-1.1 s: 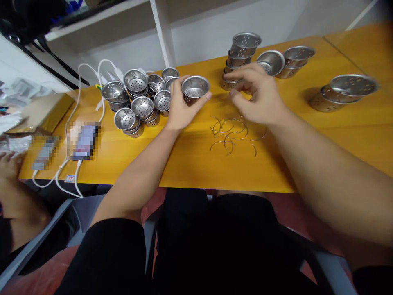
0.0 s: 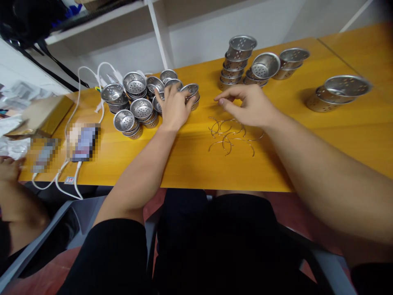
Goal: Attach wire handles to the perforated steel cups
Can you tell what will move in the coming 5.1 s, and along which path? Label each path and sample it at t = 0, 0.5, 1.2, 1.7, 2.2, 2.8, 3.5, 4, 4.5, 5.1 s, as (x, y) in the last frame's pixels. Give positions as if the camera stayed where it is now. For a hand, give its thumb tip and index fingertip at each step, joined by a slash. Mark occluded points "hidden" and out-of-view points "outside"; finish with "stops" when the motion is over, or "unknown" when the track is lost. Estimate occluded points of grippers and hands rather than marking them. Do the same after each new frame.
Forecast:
perforated steel cup: (265, 66) (265, 66) (263, 65) (265, 61) (241, 81) (212, 104) (212, 106) (212, 106) (207, 105) (208, 104)
curved wire handle: hidden hidden hidden hidden hidden hidden (241, 122) (237, 121) (245, 109) (239, 102)
left hand: (196, 95)/(192, 97) (192, 98)/(194, 96) (214, 112)/(219, 102) (211, 113)/(217, 103) (216, 111)/(215, 89) (218, 117)/(209, 81) (220, 121)/(213, 89) (219, 121)/(212, 90) (220, 120)/(209, 95) (217, 115)/(210, 92)
right hand: (215, 105)/(213, 105) (216, 105)/(214, 107) (237, 83)/(250, 79) (254, 76)/(264, 70) unknown

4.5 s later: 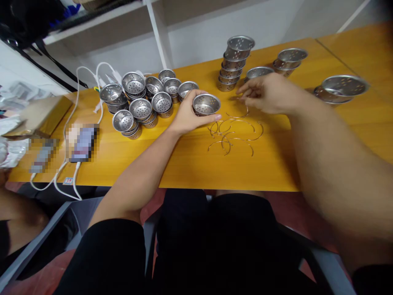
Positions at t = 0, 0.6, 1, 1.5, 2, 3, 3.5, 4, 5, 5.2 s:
perforated steel cup: (206, 105) (207, 104) (206, 103) (213, 108) (209, 107) (211, 106) (209, 105) (206, 104) (203, 90) (190, 80)
curved wire handle: (244, 109) (238, 102) (231, 99) (221, 102) (216, 105) (213, 110) (211, 110) (209, 106) hidden hidden
left hand: (219, 120)/(208, 95) (216, 115)/(209, 92) (216, 114)/(207, 93) (225, 123)/(214, 95) (223, 117)/(212, 99) (221, 117)/(214, 98) (223, 118)/(213, 97) (219, 113)/(207, 94) (213, 105)/(199, 77) (201, 90)/(181, 65)
right hand: (242, 101)/(236, 98) (229, 89)/(228, 89) (218, 89)/(218, 91) (213, 94)/(214, 100) (214, 106)/(213, 105) (215, 113)/(221, 108) (215, 114)/(218, 104) (215, 107)/(212, 106) (221, 91)/(221, 87) (222, 91)/(219, 90)

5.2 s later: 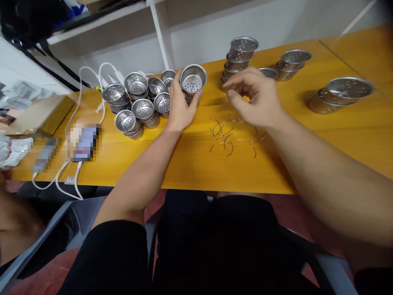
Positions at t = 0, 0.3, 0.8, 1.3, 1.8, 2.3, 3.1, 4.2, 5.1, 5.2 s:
perforated steel cup: (268, 73) (268, 73) (268, 73) (268, 73) (268, 73) (260, 81) hidden (228, 111) (217, 104) (216, 104)
curved wire handle: hidden hidden hidden hidden hidden hidden hidden (242, 124) (237, 108) (235, 107)
left hand: (204, 90)/(183, 65) (202, 92)/(188, 70) (198, 93)/(182, 73) (201, 94)/(187, 67) (220, 107)/(228, 90) (218, 113)/(225, 107) (220, 116)/(220, 91) (227, 123)/(225, 105) (219, 117)/(213, 96) (218, 117)/(212, 94)
right hand: (226, 92)/(222, 91) (222, 94)/(219, 95) (216, 98)/(218, 99) (224, 94)/(223, 95) (258, 80)/(267, 63) (254, 90)/(258, 89) (225, 99)/(246, 92) (246, 125)/(247, 124) (240, 115)/(243, 112) (242, 111)/(239, 107)

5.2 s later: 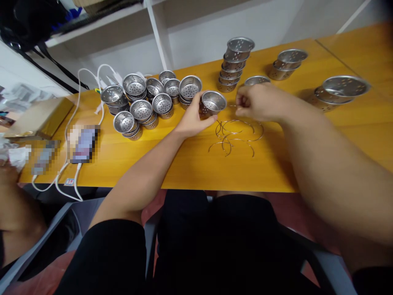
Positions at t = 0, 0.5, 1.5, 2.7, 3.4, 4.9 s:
curved wire handle: (233, 107) (231, 95) (233, 93) (222, 101) (219, 104) (215, 109)
left hand: (216, 116)/(210, 94) (221, 122)/(212, 97) (224, 124)/(213, 99) (225, 123)/(213, 94) (229, 121)/(214, 96) (224, 118)/(216, 96)
right hand: (240, 110)/(237, 107) (235, 97)/(232, 96) (235, 91)/(231, 93) (222, 101)/(221, 103) (214, 104)/(221, 104) (216, 111)/(224, 106)

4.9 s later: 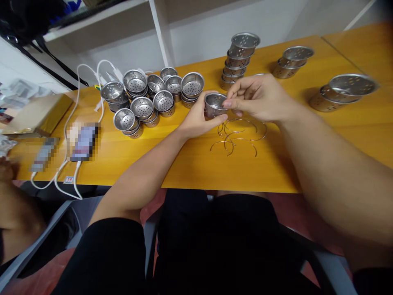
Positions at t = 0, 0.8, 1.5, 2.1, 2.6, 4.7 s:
perforated steel cup: (216, 105) (214, 103) (213, 102) (212, 104) hidden (183, 104)
perforated steel cup: (260, 75) (260, 75) (260, 75) (260, 75) (260, 75) (256, 84)
right hand: (220, 109)/(226, 104) (220, 98)/(223, 91) (220, 113)/(216, 109) (219, 117)/(223, 110) (214, 119)/(210, 112) (255, 92)/(261, 89)

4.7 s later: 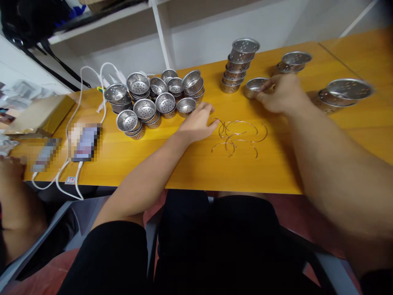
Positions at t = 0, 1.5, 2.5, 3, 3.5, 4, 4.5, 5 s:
perforated steel cup: (256, 88) (216, 104) (217, 108) (212, 108) (213, 104) (213, 106) stops
curved wire handle: hidden (225, 130) (237, 113) (240, 97) (240, 98) (238, 99) stops
left hand: (214, 120)/(215, 112) (216, 111)/(213, 85) (223, 119)/(214, 93) (223, 119)/(211, 96) (217, 110)/(213, 91) (222, 116)/(212, 93) (223, 117)/(214, 93) (224, 119)/(212, 94)
right hand: (255, 95)/(261, 93) (230, 133)/(222, 127) (240, 116)/(240, 112) (231, 97)/(237, 96) (223, 92)/(231, 93) (222, 93)/(225, 95) (222, 91)/(228, 93) (221, 92)/(224, 94)

